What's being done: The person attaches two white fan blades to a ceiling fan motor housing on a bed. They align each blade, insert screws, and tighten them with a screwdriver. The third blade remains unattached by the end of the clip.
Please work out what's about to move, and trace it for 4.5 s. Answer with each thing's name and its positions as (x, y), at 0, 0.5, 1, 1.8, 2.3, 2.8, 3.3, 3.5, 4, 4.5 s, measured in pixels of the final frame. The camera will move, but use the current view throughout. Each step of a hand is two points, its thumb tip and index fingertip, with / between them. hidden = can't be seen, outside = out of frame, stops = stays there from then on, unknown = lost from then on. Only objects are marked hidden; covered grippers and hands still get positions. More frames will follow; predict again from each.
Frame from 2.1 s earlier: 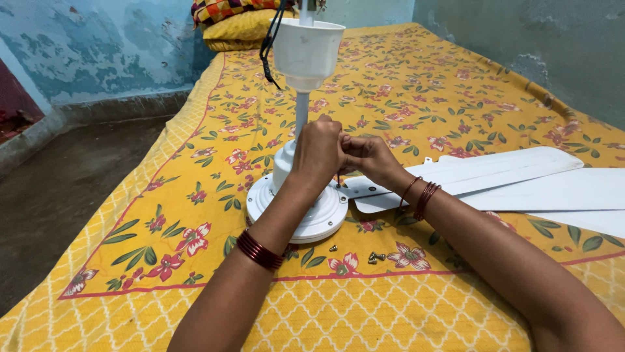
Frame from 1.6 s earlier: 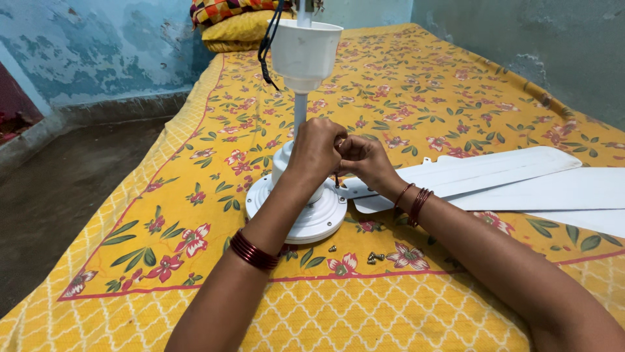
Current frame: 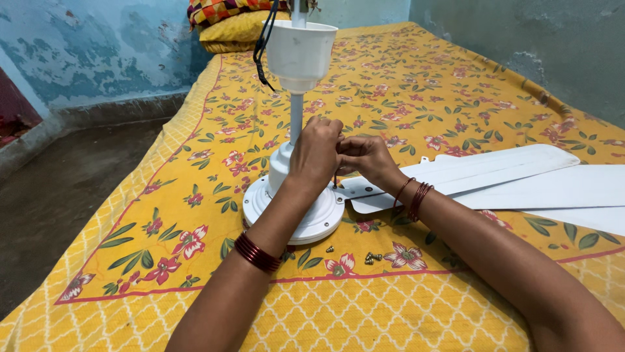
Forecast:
left hand: (341, 147)/(337, 135) (346, 149)/(335, 139) (337, 147)/(336, 139) (341, 134)/(337, 139) (345, 148)/(334, 141) (339, 142)/(333, 141) (347, 133)/(336, 134) stops

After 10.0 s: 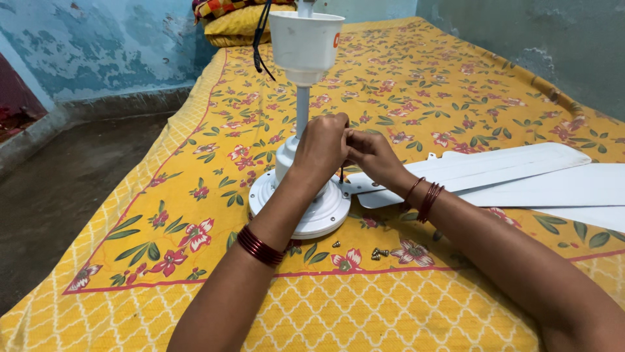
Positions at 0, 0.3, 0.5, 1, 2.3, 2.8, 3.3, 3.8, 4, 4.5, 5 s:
left hand: (345, 129)/(341, 129) (344, 130)/(343, 129) (346, 130)/(343, 129) (349, 130)/(345, 129) (345, 126)/(339, 128) (343, 121)/(343, 116) (343, 124)/(342, 122) stops

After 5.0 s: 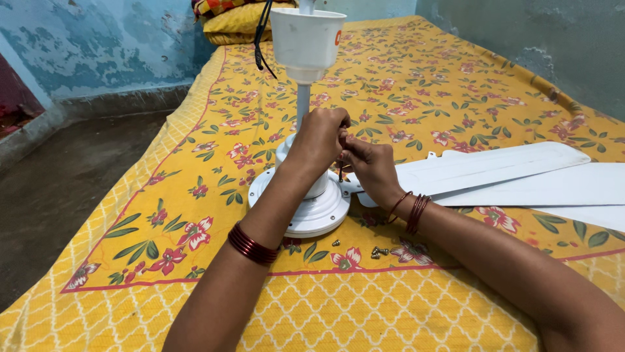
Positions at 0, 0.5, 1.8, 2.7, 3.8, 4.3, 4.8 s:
red-handled screwdriver: (341, 159) (340, 159) (341, 162) (339, 162) (341, 164) (343, 159) (349, 150)
left hand: (343, 131)/(346, 123) (343, 124)/(348, 105) (347, 142)/(352, 125) (341, 126)/(345, 112) (349, 130)/(349, 127) (351, 137)/(345, 123) (309, 142)/(296, 145)
right hand: (343, 151)/(338, 144) (342, 147)/(338, 141) (339, 150)/(345, 152) (340, 151)/(334, 148) (342, 150)/(340, 147) (342, 150)/(338, 146) (352, 161)/(352, 152)

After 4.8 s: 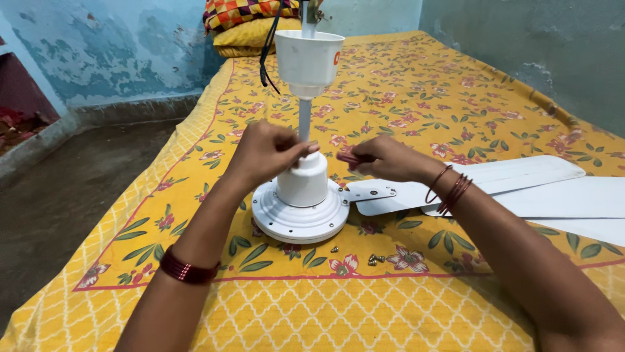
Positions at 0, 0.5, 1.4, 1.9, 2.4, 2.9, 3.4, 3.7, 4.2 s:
white ceiling fan motor with downrod: (303, 164) (303, 162) (306, 160) (309, 160) (313, 159) (320, 159) (316, 158) (317, 159) (313, 157)
red-handled screwdriver: (352, 158) (380, 207) (376, 195) (362, 179) (365, 180) (367, 181) (370, 182) (385, 202) (387, 225)
white fan blade: (476, 181) (477, 181) (427, 153) (376, 137) (304, 126) (258, 148) stops
left hand: (313, 151)/(301, 153) (287, 165)/(292, 151) (304, 199)/(282, 169) (302, 196)/(281, 178) (305, 193)/(285, 188) (313, 205)/(295, 199) (309, 208)/(299, 196) (311, 212)/(304, 200) (313, 220)/(314, 208)
right hand: (354, 169)/(354, 160) (380, 223)/(377, 202) (378, 198)/(381, 189) (371, 175)/(368, 174) (345, 162)/(337, 156) (320, 166)/(328, 165) (366, 189)/(365, 179) (379, 209)/(373, 199) (385, 237)/(386, 224)

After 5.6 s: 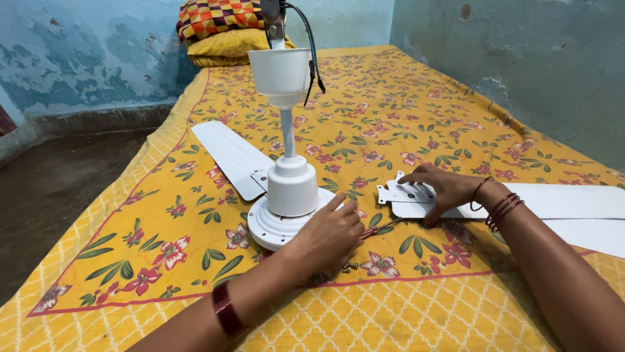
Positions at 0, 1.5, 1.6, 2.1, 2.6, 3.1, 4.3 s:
white fan blade: (527, 200) (539, 201) (535, 201) (511, 197) (501, 195) (500, 193) (493, 202)
left hand: (357, 247)/(350, 232) (363, 240)/(363, 218) (368, 236)/(366, 214) (376, 225)/(365, 183) (410, 244)/(398, 210) (381, 217)/(385, 209) (316, 207)/(312, 191)
right hand: (428, 226)/(400, 183) (443, 224)/(416, 178) (444, 225)/(417, 180) (429, 233)/(396, 182) (422, 235)/(389, 176) (422, 232)/(390, 175) (407, 232)/(377, 194)

